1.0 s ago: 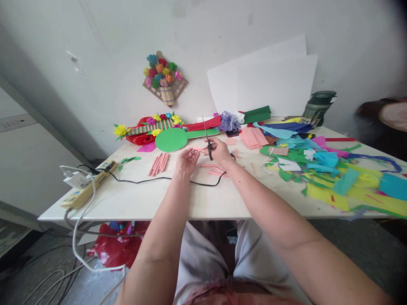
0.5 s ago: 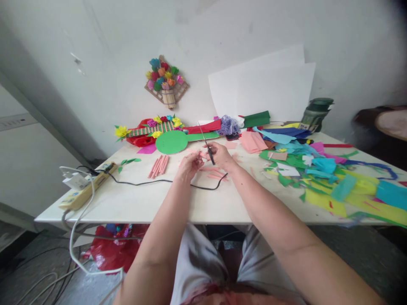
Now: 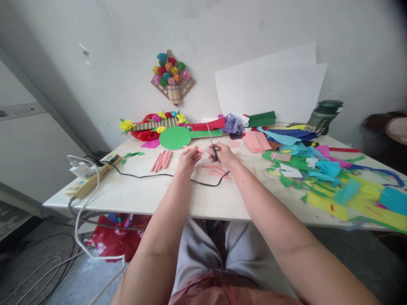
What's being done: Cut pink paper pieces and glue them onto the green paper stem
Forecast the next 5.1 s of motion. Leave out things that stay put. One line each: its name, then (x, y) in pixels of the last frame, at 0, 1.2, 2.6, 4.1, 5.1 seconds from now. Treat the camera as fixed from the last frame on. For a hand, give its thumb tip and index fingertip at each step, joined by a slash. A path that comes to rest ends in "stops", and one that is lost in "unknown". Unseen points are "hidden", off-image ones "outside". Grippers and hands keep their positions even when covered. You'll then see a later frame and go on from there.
black-handled scissors: (213, 146) hidden (198, 154) (203, 149) (200, 151)
rolled pink paper stick: (195, 150) (192, 148) (190, 149) (190, 144) (188, 145)
left hand: (197, 147)/(197, 148) (190, 144)/(191, 145) (186, 144)/(190, 145) (195, 140)/(195, 141) (185, 141)/(189, 144)

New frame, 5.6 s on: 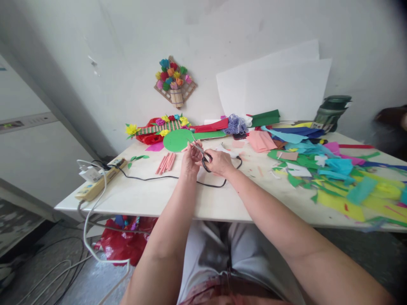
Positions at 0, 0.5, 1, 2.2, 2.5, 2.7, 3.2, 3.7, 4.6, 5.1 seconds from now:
black-handled scissors: (203, 153) (211, 147) (221, 139) (219, 141) (214, 146) (212, 147) (206, 153) (203, 155) (212, 150) (203, 156)
rolled pink paper stick: (191, 147) (193, 147) (211, 155) (210, 152) (204, 149) (199, 148) (194, 151) stops
left hand: (189, 142)/(195, 143) (200, 145)/(200, 148) (217, 154)/(214, 158) (214, 152)/(213, 155) (206, 149)/(206, 150) (201, 147)/(201, 149) (192, 148)/(191, 148) stops

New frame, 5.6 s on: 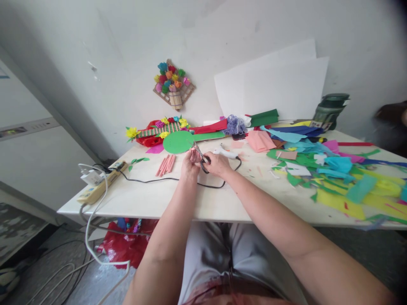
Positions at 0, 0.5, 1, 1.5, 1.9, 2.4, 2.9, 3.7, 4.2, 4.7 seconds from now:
black-handled scissors: (202, 158) (202, 156) (202, 157) (201, 156) (202, 155) (208, 150) (211, 152) (220, 143) stops
rolled pink paper stick: (193, 151) (193, 151) (193, 151) (192, 150) (192, 151) (190, 151) (198, 148) (206, 149) (212, 154) (213, 155)
left hand: (192, 150)/(192, 149) (192, 150)/(192, 148) (192, 149)/(193, 148) (191, 149)/(192, 148) (190, 150)/(191, 147) (190, 149)/(189, 149) (201, 148)/(200, 148) (208, 152)/(207, 148) (214, 155)/(212, 155) (215, 157)/(213, 160)
right hand: (198, 163)/(203, 158) (200, 162)/(203, 158) (200, 162)/(203, 158) (201, 161)/(203, 158) (203, 160)/(202, 158) (203, 153)/(205, 156) (206, 154)/(210, 158) (212, 149)/(216, 144) (211, 150)/(216, 141) (212, 147)/(217, 141)

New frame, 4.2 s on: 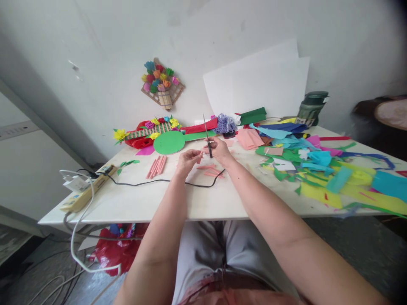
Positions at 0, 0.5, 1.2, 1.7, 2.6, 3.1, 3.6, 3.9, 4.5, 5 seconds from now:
black-handled scissors: (209, 143) (210, 141) (207, 144) (201, 151) (228, 146) (234, 151) stops
rolled pink paper stick: (202, 153) (203, 155) (198, 153) (192, 150) (194, 148) (194, 144) (192, 147) (195, 145) (187, 144) (182, 143)
left hand: (204, 154)/(202, 155) (205, 156)/(204, 159) (199, 153)/(198, 157) (195, 150)/(195, 153) (197, 145)/(194, 148) (196, 142)/(195, 146) (195, 143)/(194, 144) (197, 143)/(196, 145) (189, 142)/(188, 144) (184, 140)/(183, 145)
right hand: (201, 149)/(205, 140) (202, 147)/(207, 140) (201, 147)/(204, 144) (196, 154)/(199, 154) (230, 150)/(233, 147) (237, 155)/(241, 151) (215, 140)/(212, 138) (211, 136)/(208, 134) (210, 137)/(209, 135) (199, 138)/(205, 133)

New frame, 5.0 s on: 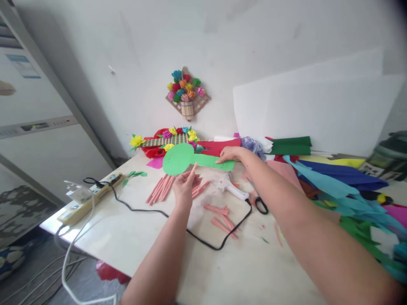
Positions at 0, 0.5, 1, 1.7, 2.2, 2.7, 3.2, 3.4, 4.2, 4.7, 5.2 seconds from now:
rolled pink paper stick: (193, 172) (192, 162) (198, 172) (191, 174) stops
green paper cutout with round head and stem: (188, 158) (189, 129) (194, 134) (187, 135) (190, 131) (189, 132) (190, 131) (189, 133) (191, 127) (193, 127) (192, 135)
left hand: (196, 170)/(194, 173) (193, 164)/(194, 165) (195, 176)/(193, 181) (181, 164)/(191, 176) (194, 172)/(194, 173) (192, 171)/(192, 172) (191, 170)/(192, 171) (192, 170)/(192, 172) (190, 170)/(190, 172) stops
right hand: (215, 164)/(224, 160) (209, 148)/(212, 153) (208, 159)/(209, 168) (197, 167)/(201, 165) (198, 163)/(201, 164) (200, 162)/(200, 165) (196, 165)/(199, 164) (205, 160)/(200, 165) (200, 163)/(199, 165) (200, 163)/(199, 164) (192, 168)/(195, 165)

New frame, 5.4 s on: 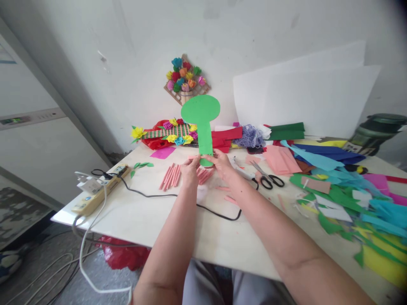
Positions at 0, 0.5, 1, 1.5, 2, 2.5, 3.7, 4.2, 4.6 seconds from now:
green paper cutout with round head and stem: (202, 121) (202, 116) (202, 131) (202, 140) (203, 141) (202, 141) (205, 142) stops
white hot glue gun: (239, 170) (239, 170) (239, 170) (238, 171) (238, 166) (236, 148) (225, 145) (225, 144) (232, 140)
right hand: (203, 155)/(205, 151) (205, 155)/(206, 151) (208, 152)/(207, 159) (238, 166)/(238, 161) (243, 173)/(241, 168) (232, 155)/(233, 154) (214, 151)/(217, 151) (213, 151)/(215, 152) (221, 146)/(224, 147)

